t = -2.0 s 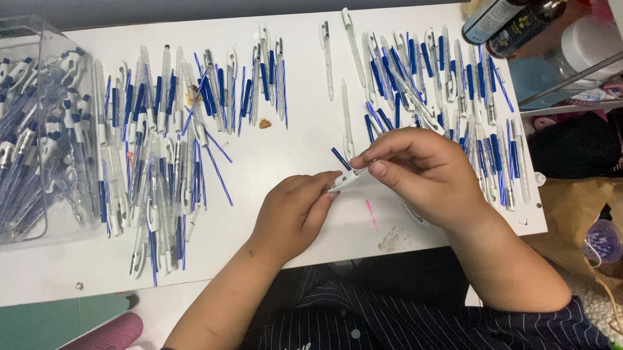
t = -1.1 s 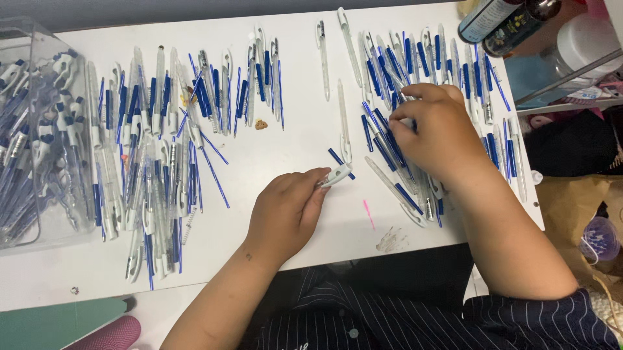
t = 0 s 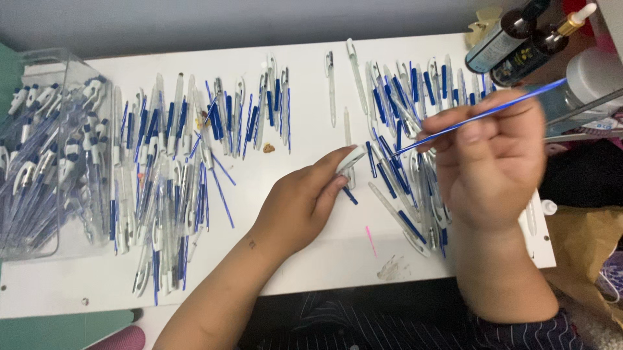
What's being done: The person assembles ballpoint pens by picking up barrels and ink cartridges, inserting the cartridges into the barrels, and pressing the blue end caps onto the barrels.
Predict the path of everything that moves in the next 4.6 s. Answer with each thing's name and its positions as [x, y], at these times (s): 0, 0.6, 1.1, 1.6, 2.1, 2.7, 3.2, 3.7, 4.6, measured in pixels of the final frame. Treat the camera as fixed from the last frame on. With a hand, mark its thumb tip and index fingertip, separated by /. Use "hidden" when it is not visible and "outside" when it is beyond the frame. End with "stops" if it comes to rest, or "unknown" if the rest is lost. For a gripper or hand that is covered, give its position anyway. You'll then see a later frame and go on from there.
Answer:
clear pen barrel with white clip: [346, 163] [343, 172] [329, 163] [334, 159] [334, 169] [335, 172] [335, 172] [336, 172] [342, 176]
thin blue ink cartridge: [479, 117] [431, 132] [343, 147] hidden hidden hidden hidden hidden hidden
blue pen end cap: [349, 193] [349, 193] [349, 193] [369, 166] [392, 135] [387, 133] [388, 132] [378, 138] [364, 149]
left hand: [341, 183]/[352, 149] [335, 190]/[343, 151] [327, 179]/[331, 144] [326, 176]/[329, 155] [329, 181]/[341, 175] [332, 184]/[345, 177] [331, 183]/[342, 178] [333, 184]/[343, 182] [338, 196]/[345, 183]
right hand: [466, 124]/[481, 107] [421, 138]/[432, 125] [361, 160]/[358, 146] [342, 182]/[341, 175] [402, 128]/[396, 111] [402, 126]/[406, 114] [402, 124]/[408, 115] [386, 133]/[394, 125] [363, 156]/[357, 171]

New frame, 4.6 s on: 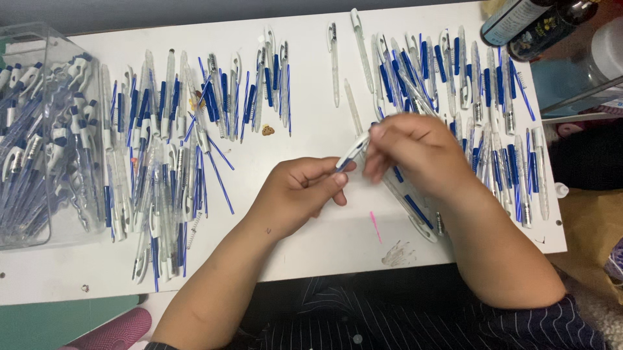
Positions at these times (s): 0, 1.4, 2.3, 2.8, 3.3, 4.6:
clear pen barrel with white clip: [347, 159] [348, 163] [358, 182] [355, 169] [352, 170] [361, 190]
blue pen end cap: [371, 130] [375, 134] [378, 138] [380, 140] [377, 141] [392, 162]
left hand: [342, 180]/[350, 167] [344, 182]/[356, 172] [356, 199]/[367, 182] [352, 189]/[366, 182] [352, 192]/[360, 183] [347, 197]/[368, 207]
right hand: [370, 137]/[363, 154] [386, 124]/[379, 128] [388, 161]/[358, 167] [391, 130]/[377, 132] [381, 131]/[386, 139] [399, 152]/[359, 177]

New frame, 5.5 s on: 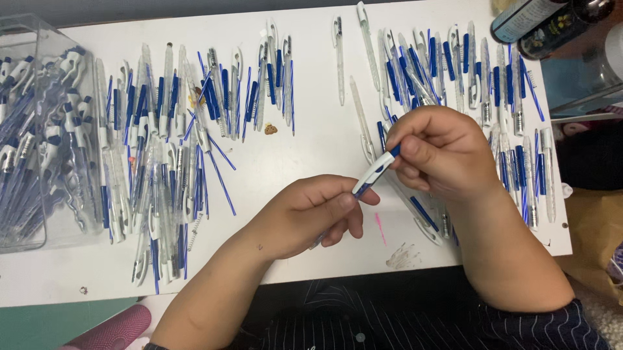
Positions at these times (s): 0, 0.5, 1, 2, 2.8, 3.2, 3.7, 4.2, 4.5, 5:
clear pen barrel with white clip: [360, 190] [360, 191] [363, 193] [280, 158] hidden hidden hidden hidden hidden hidden
blue pen end cap: [393, 152] [389, 155] [394, 164] [306, 127] hidden hidden hidden hidden hidden hidden
clear pen barrel with white clip: [411, 208] [411, 208] [411, 208] [411, 208] [411, 208] [405, 185] [377, 176] [343, 166] [322, 146] [336, 150]
left hand: [351, 199]/[375, 202] [351, 202]/[374, 203] [352, 203]/[374, 203] [279, 176]/[277, 155] unknown
right hand: [403, 142]/[392, 144] [393, 145]/[391, 150] [399, 153]/[375, 167] [519, 110]/[472, 96] [435, 168]/[430, 151] [406, 195]/[412, 201] [370, 225]/[371, 217] [435, 144]/[432, 135] [425, 135]/[429, 127] [435, 112]/[432, 107]

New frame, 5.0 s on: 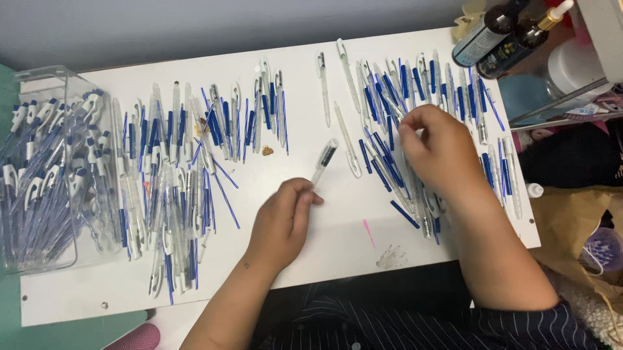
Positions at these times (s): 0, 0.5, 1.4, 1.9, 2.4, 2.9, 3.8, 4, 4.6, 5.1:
clear pen barrel with white clip: [320, 169] [353, 199] [340, 195] [341, 195] [343, 197] [340, 196] [347, 211] [344, 213] [342, 213] [340, 217]
thin blue ink cartridge: hidden hidden hidden [428, 132] [400, 139] [335, 202] [339, 215] [335, 217] [330, 218] [334, 224]
blue pen end cap: [405, 214] [405, 214] [405, 214] [405, 214] [405, 214] [401, 203] [394, 181] [394, 178] [378, 190] [366, 185]
left hand: [308, 191]/[311, 188] [332, 217]/[342, 217] [325, 212]/[329, 206] [331, 214]/[329, 206] [333, 216]/[332, 208] [329, 214]/[326, 206] [332, 230]/[333, 219] [329, 230]/[330, 219] [324, 230]/[330, 216] [328, 235]/[336, 228]
right hand: [406, 131]/[403, 126] [384, 160]/[376, 153] [380, 149]/[382, 142] [434, 127]/[434, 121] [405, 138]/[405, 134] [387, 202]/[385, 191] [416, 166]/[418, 161] [419, 162]/[423, 158] [388, 183]/[396, 181] [369, 187]/[366, 196]

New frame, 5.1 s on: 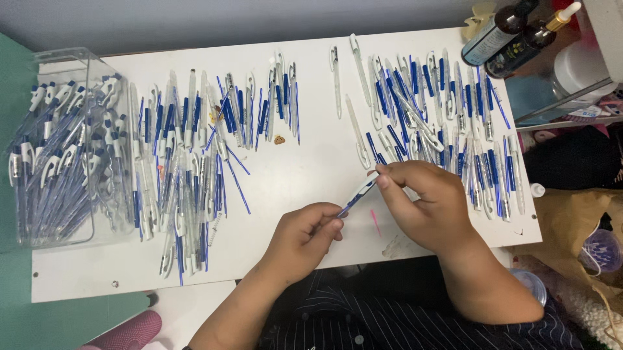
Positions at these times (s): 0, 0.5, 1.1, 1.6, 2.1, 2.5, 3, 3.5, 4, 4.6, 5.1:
clear pen barrel with white clip: [352, 200] [316, 205] [52, 188] [56, 215] stops
thin blue ink cartridge: [345, 210] [315, 214] hidden hidden hidden hidden hidden hidden hidden hidden hidden
blue pen end cap: [377, 173] [323, 176] [40, 146] hidden hidden hidden hidden hidden hidden hidden hidden
clear pen barrel with white clip: hidden hidden [399, 174] [395, 170] [391, 166] [311, 192] [314, 181] [316, 182] [316, 183] [328, 186] [349, 205]
small metal spring: hidden hidden hidden hidden hidden hidden hidden [392, 206] [392, 206] [378, 199] [368, 193]
left hand: [337, 222]/[345, 215] [312, 235]/[328, 223] [53, 197]/[46, 167] [160, 186]/[133, 168] [332, 208]/[328, 186] [318, 184]/[327, 191] [318, 183]/[326, 177] [321, 186]/[327, 179] [323, 188]/[328, 183] [333, 194]/[337, 187] [348, 210]/[359, 192]
right hand: [380, 174]/[377, 182] [406, 171]/[396, 159] [477, 146]/[492, 120] [395, 172]/[403, 168] [394, 177]/[393, 171] [383, 177]/[382, 172] [406, 164]/[408, 158] [424, 150]/[431, 136] [429, 141]/[427, 133] [397, 213]/[396, 208] [378, 191]/[367, 189]

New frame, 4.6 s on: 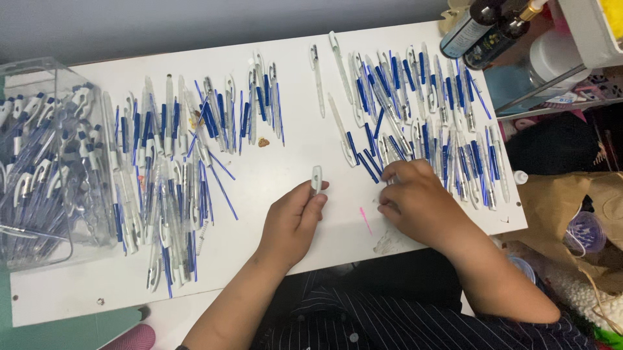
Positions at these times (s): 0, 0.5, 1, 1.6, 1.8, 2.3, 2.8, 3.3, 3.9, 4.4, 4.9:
clear pen barrel with white clip: [316, 187] [338, 204] [346, 211] [333, 199] [335, 201] [337, 201] [332, 197] [335, 203] [335, 203] [330, 196] [329, 196]
thin blue ink cartridge: hidden hidden hidden hidden hidden hidden hidden [388, 161] [393, 166] [348, 180] hidden
left hand: [321, 194]/[325, 187] [337, 210]/[348, 190] [343, 216]/[353, 198] [334, 205]/[339, 185] [335, 205]/[340, 187] [337, 207]/[339, 190] [334, 204]/[335, 185] [336, 209]/[340, 186] [336, 211]/[339, 189] [332, 206]/[335, 181] [331, 205]/[332, 182]
right hand: [387, 209]/[385, 204] [366, 189]/[355, 188] [375, 206]/[356, 202] [397, 172]/[393, 166] [383, 175]/[383, 167] [386, 168]/[390, 165] [392, 177]/[392, 174] [375, 172]/[372, 163] [381, 174]/[379, 168] [350, 191]/[343, 173] [379, 169]/[379, 161]

